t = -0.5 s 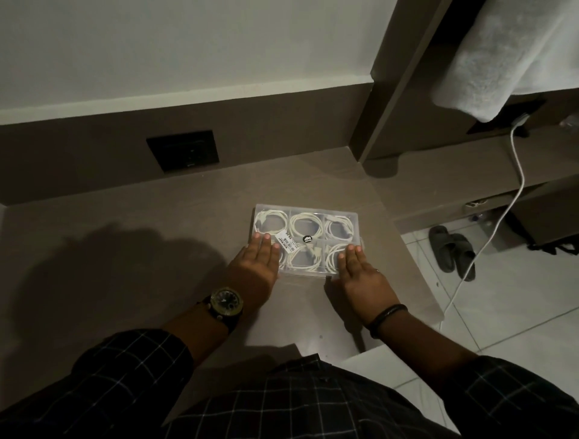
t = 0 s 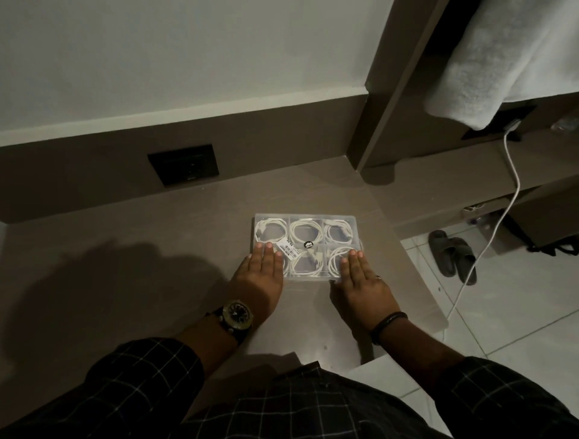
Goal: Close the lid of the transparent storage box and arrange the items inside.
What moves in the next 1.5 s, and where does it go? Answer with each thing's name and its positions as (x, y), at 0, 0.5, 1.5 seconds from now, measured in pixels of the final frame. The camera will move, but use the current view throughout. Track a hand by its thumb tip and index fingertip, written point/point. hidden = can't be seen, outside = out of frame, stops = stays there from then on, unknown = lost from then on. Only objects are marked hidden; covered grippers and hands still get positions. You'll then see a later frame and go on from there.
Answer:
transparent storage box with white cables: (308, 246) (308, 245) (319, 178)
left hand: (272, 283)/(272, 255) (273, 278)/(272, 255) (298, 213)/(289, 210)
right hand: (344, 286)/(350, 269) (352, 292)/(348, 265) (347, 192)/(352, 173)

